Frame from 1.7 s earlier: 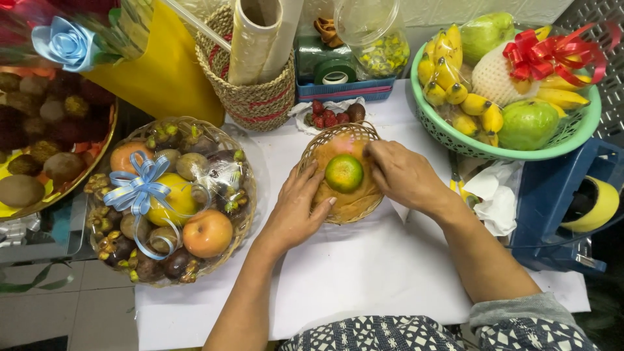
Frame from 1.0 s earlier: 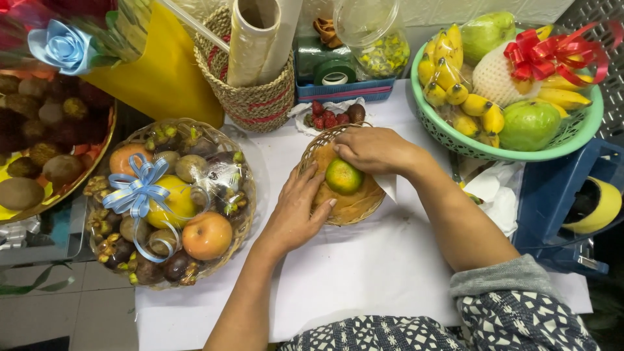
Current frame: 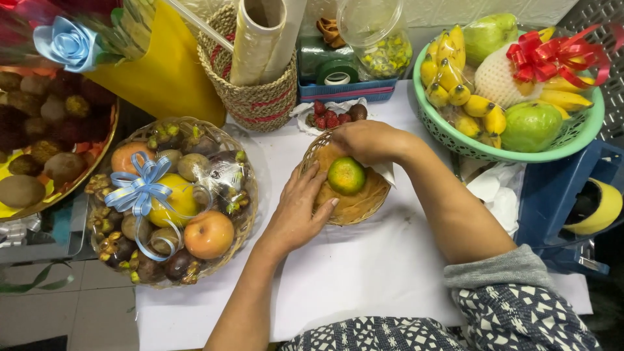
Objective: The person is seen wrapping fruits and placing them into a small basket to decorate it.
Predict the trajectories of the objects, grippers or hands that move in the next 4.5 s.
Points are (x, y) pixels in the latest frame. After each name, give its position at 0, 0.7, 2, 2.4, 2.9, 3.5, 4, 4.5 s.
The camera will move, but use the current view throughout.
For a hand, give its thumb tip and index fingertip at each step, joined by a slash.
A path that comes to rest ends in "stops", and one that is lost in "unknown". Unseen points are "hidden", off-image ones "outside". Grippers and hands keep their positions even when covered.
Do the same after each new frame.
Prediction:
crumpled white tissue: (386, 174) (399, 176) (393, 178) (405, 160) (422, 134) (422, 135) (402, 187) (415, 151)
left hand: (338, 200)/(327, 174) (337, 199)/(327, 172) (331, 153)/(334, 152) (342, 151)/(339, 161) (338, 154)/(335, 156) (344, 151)/(342, 153) (341, 148)/(340, 151) (337, 150)/(335, 145)
right hand: (339, 147)/(339, 148) (355, 148)/(351, 138) (350, 147)/(348, 147) (382, 140)/(380, 129) (366, 138)/(360, 134) (364, 135)/(367, 140) (366, 148)/(351, 142) (351, 153)/(351, 151)

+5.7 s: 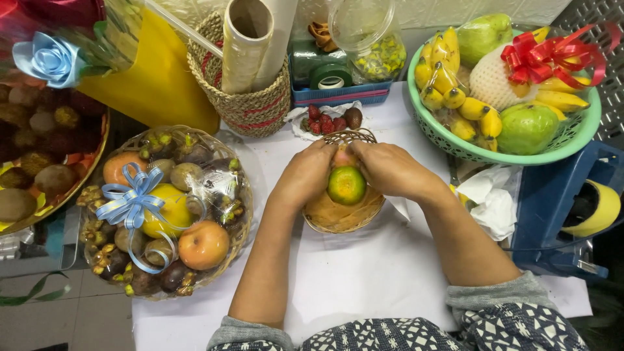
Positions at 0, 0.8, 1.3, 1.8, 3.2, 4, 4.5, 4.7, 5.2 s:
orange paper basket liner: (344, 206) (345, 207) (343, 206) (343, 206) (343, 206) (343, 206) (343, 206) (343, 206) (318, 201)
crumpled white tissue: (399, 207) (400, 205) (426, 198) (466, 98) hidden (419, 222) (448, 191) (452, 192) (436, 192)
left hand: (329, 162)/(335, 154) (330, 164)/(334, 151) (379, 196)/(378, 159) (462, 284)/(469, 298) outside/(312, 252) (320, 222)/(304, 208) (309, 213)/(290, 185) (292, 201)/(274, 178) (295, 202)/(287, 178)
right hand: (362, 164)/(358, 161) (356, 162)/(349, 159) (376, 124)/(371, 103) outside outside (411, 151)/(408, 148) (395, 171)/(384, 156) (398, 175)/(387, 169) (318, 191)/(304, 183)

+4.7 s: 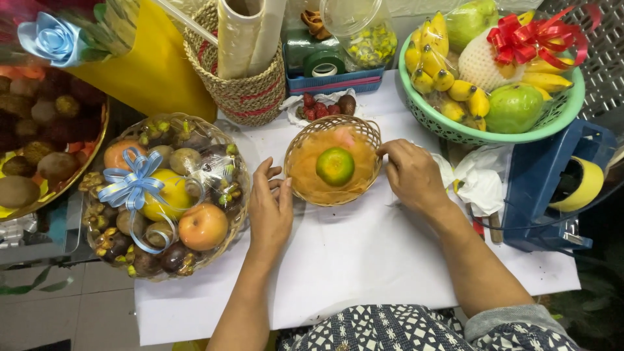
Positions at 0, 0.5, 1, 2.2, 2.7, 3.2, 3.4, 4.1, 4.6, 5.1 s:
orange paper basket liner: (331, 184) (313, 182) (319, 188) (326, 190) (330, 194) (329, 156) (330, 155) (330, 192) (330, 193) (328, 188)
crumpled white tissue: (441, 168) (426, 165) stops
left hand: (288, 182)/(270, 161) (290, 183)/(282, 160) (285, 185)/(280, 161) (291, 185)/(294, 169) (302, 192)/(301, 181) (296, 190)/(304, 178) (296, 190)/(303, 177) (310, 193)/(302, 178) stops
right hand: (390, 157)/(380, 151) (312, 172)/(298, 164) (300, 184)/(300, 173) (313, 161)/(304, 150) (316, 154)/(317, 157) (324, 205)/(311, 201) (320, 208)/(312, 199) (363, 154)/(357, 144) (355, 156)/(358, 154) (343, 197)/(327, 167)

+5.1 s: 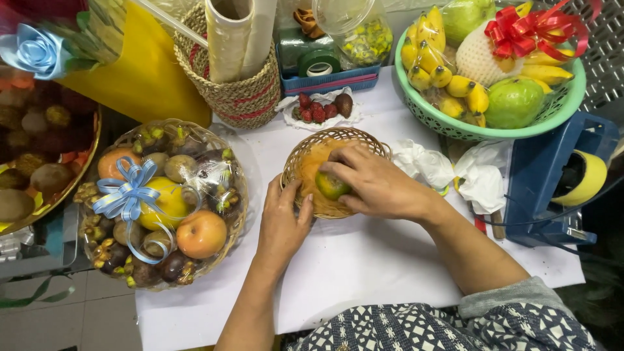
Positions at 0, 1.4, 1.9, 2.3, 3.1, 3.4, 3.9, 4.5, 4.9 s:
orange paper basket liner: (320, 190) (320, 190) (320, 190) (320, 190) (333, 197) stops
left hand: (310, 195)/(300, 181) (309, 195)/(299, 180) (307, 196)/(299, 180) (308, 197)/(297, 173) (312, 201)/(302, 179) (311, 201)/(298, 170) stops
right hand: (342, 199)/(325, 170) (341, 191)/(330, 154) (339, 192)/(326, 153) (335, 151)/(325, 129) (299, 177)/(301, 166) (314, 154)/(309, 144) (356, 155)/(351, 155) (345, 145)/(337, 141) (357, 178)/(329, 149)

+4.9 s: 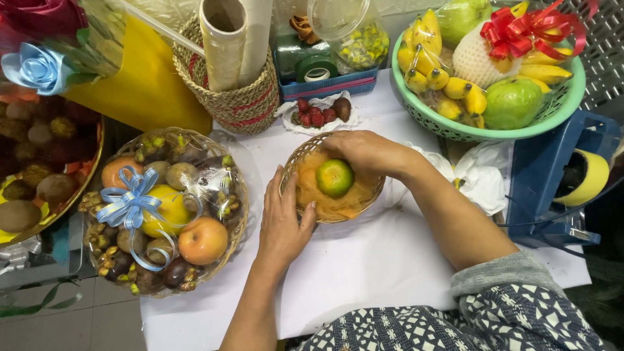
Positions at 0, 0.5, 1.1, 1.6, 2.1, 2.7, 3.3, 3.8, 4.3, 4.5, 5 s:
left hand: (312, 204)/(296, 173) (312, 204)/(296, 173) (311, 204)/(296, 173) (311, 203)/(296, 172) (312, 203)/(295, 172) (311, 204)/(294, 172) (309, 200)/(293, 169) (314, 201)/(301, 173) (321, 202)/(303, 172) (322, 202)/(306, 174) (308, 196)/(306, 182)
right hand: (355, 181)/(327, 152) (352, 219)/(329, 155) (351, 207)/(328, 148) (340, 198)/(329, 161) (341, 199)/(326, 161) (341, 202)/(323, 157) (363, 193)/(355, 161) (364, 191)/(358, 169) (358, 193)/(357, 172) (357, 195)/(358, 180) (348, 228)/(354, 220)

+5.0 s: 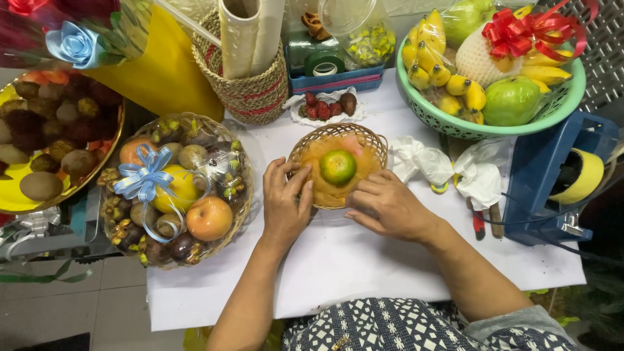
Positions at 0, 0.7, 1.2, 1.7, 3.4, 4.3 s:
crumpled white tissue: (421, 162) (421, 162) (421, 162) (421, 162) (399, 183) (412, 172)
left hand: (310, 182)/(310, 168) (305, 181)/(306, 164) (306, 180)/(307, 163) (306, 181)/(307, 162) (334, 242)/(332, 242) (312, 350)/(334, 315)
right hand: (347, 213)/(353, 207) (345, 216)/(351, 198) (355, 185)/(352, 160) (331, 154)/(342, 134) (400, 164)/(406, 147) (428, 154)/(423, 145)

